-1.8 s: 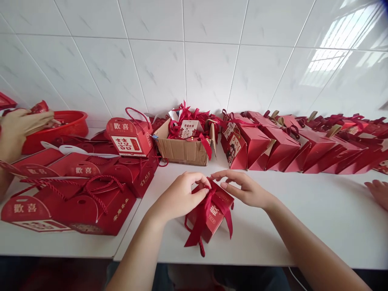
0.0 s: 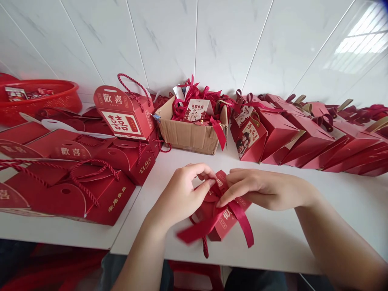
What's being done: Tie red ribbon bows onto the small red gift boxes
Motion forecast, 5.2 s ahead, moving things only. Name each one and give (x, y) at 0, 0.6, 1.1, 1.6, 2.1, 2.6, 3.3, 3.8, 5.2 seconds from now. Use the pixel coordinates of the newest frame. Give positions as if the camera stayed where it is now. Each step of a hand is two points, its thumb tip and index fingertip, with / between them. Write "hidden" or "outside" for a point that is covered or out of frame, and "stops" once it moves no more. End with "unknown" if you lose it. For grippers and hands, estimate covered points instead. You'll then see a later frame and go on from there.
left hand: (212, 179)/(217, 183) (212, 179)/(217, 182) (208, 178)/(212, 181) (207, 180)/(210, 184) (207, 179)/(209, 183) (207, 178)/(208, 183) (208, 176)/(209, 173) (226, 186)/(224, 191) (224, 192)/(221, 200)
right hand: (242, 195)/(219, 211) (240, 197)/(219, 201) (241, 199)/(213, 207) (241, 199)/(222, 202) (245, 200)/(219, 201) (246, 202)/(223, 199) (245, 199)/(221, 190) (239, 187)/(256, 197) (246, 190)/(253, 197)

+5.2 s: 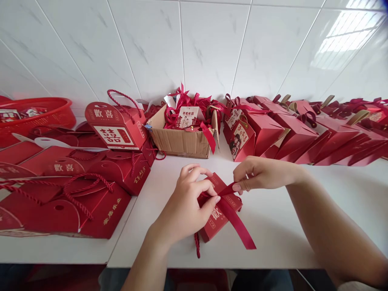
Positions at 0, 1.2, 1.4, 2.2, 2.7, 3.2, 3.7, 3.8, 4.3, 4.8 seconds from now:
left hand: (216, 195)/(214, 203) (193, 197)/(182, 213) (201, 195)/(193, 208) (203, 200)/(191, 223) (210, 201)/(192, 223) (213, 210)/(197, 243) (211, 211)/(195, 242) (207, 210)/(190, 233) (203, 180)/(198, 174) (221, 176)/(215, 173)
right hand: (236, 191)/(245, 197) (200, 197)/(200, 188) (205, 185)/(212, 187) (209, 173)/(219, 177) (210, 172)/(219, 176) (210, 171)/(217, 176) (210, 171)/(216, 176) (210, 172)/(217, 175) (226, 159)/(233, 169) (237, 180)/(243, 191)

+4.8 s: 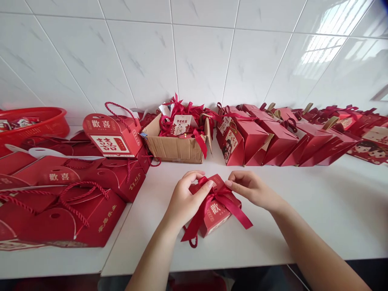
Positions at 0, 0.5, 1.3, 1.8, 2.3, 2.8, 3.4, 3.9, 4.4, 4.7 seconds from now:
left hand: (212, 180)/(208, 177) (219, 188)/(215, 187) (219, 192)/(218, 192) (219, 196)/(217, 194) (218, 197)/(218, 196) (206, 183)/(204, 188) (207, 179)/(207, 186) stops
right hand: (226, 182)/(233, 193) (227, 179)/(231, 190) (227, 178)/(237, 191) (228, 182)/(241, 194) (229, 181)/(243, 193) (228, 178)/(225, 178) (213, 194)/(214, 199) (212, 196)/(214, 201) (243, 193)/(234, 182) (235, 198)/(238, 193)

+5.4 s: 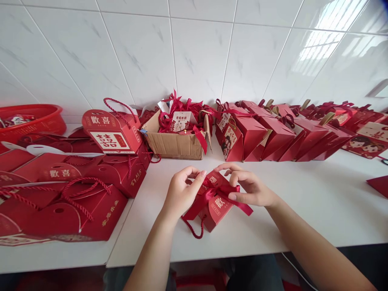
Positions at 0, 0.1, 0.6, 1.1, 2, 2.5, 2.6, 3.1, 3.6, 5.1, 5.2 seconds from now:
red gift box with ribbon bow: (214, 200) (214, 200) (215, 202) (215, 202) (215, 201) (208, 203) (209, 203) (349, 181) stops
red gift box with rope handles: (112, 133) (112, 133) (112, 133) (112, 133) (112, 133) (112, 133) (112, 133) (112, 133) (112, 133) (195, 178) (196, 176)
left hand: (207, 172)/(205, 181) (206, 172)/(205, 180) (209, 174)/(207, 182) (208, 174)/(206, 182) (178, 165)/(176, 171) (180, 164)/(176, 170) (181, 164)/(178, 170) (183, 165)/(177, 169) (182, 169)/(178, 177) (175, 173)/(179, 176) (176, 171)/(178, 180)
right hand: (229, 197)/(239, 195) (228, 194)/(238, 196) (241, 193)/(243, 200) (235, 196)/(241, 188) (233, 243)/(241, 223) (207, 227)/(234, 193) (207, 225)/(228, 194) (296, 201)/(320, 198) (270, 180)/(278, 165) (203, 195)/(214, 183) (203, 194)/(217, 185)

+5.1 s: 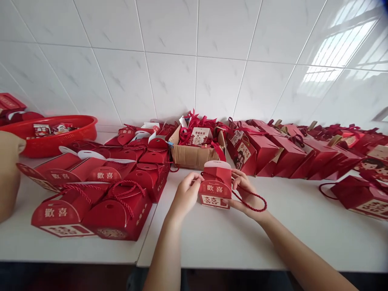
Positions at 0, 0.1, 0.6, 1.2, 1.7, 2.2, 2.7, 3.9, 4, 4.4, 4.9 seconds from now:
red gift box with rope handles: (216, 186) (218, 184) (217, 185) (208, 189) (213, 187) (210, 184) (214, 185) (210, 181) (210, 181) (210, 181) (216, 182)
long red satin ribbon: (218, 150) (218, 150) (218, 150) (216, 150) (241, 127) (273, 154) (309, 185) (240, 191) (240, 191) (237, 199) (237, 186)
left hand: (201, 179)/(204, 183) (203, 178)/(204, 187) (180, 166)/(183, 183) (192, 181)/(199, 181) (205, 198)/(218, 191) (211, 193)/(214, 189) (210, 184)/(220, 174) (222, 183)/(221, 172) (222, 182)/(221, 173) (220, 185)/(220, 170) (218, 185)/(209, 158)
right hand: (226, 202)/(236, 191) (226, 201)/(238, 194) (230, 194)/(237, 188) (219, 158)/(218, 154) (250, 132)/(250, 129) unknown

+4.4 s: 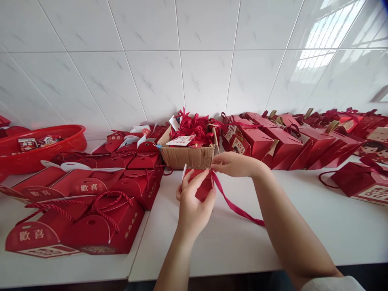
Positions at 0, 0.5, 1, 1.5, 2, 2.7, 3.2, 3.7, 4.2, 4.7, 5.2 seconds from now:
red gift box with rope handles: (199, 185) (201, 188) (200, 190) (201, 193) (202, 194) stops
long red satin ribbon: (229, 202) (227, 189) (223, 178) (225, 190) (225, 192) (225, 193) (215, 188) (186, 176) (181, 177) (199, 177) (225, 165)
left hand: (211, 187)/(210, 171) (207, 189)/(196, 161) (187, 178)/(185, 173) (186, 176)/(183, 171) (187, 177)/(185, 172) (183, 174)/(186, 176) (184, 178)/(182, 176) (123, 183)/(119, 188) (104, 190)/(102, 195) (105, 169)/(100, 176) (187, 107)/(187, 104)
right hand: (211, 167)/(218, 172) (205, 163)/(206, 167) (279, 121)/(273, 137) (198, 169)/(208, 173) (193, 171)/(199, 178) (193, 176)/(203, 181) (192, 172)/(202, 179) (232, 180)/(222, 172) (234, 176)/(236, 176) (249, 158)/(250, 160) (255, 142)/(248, 135)

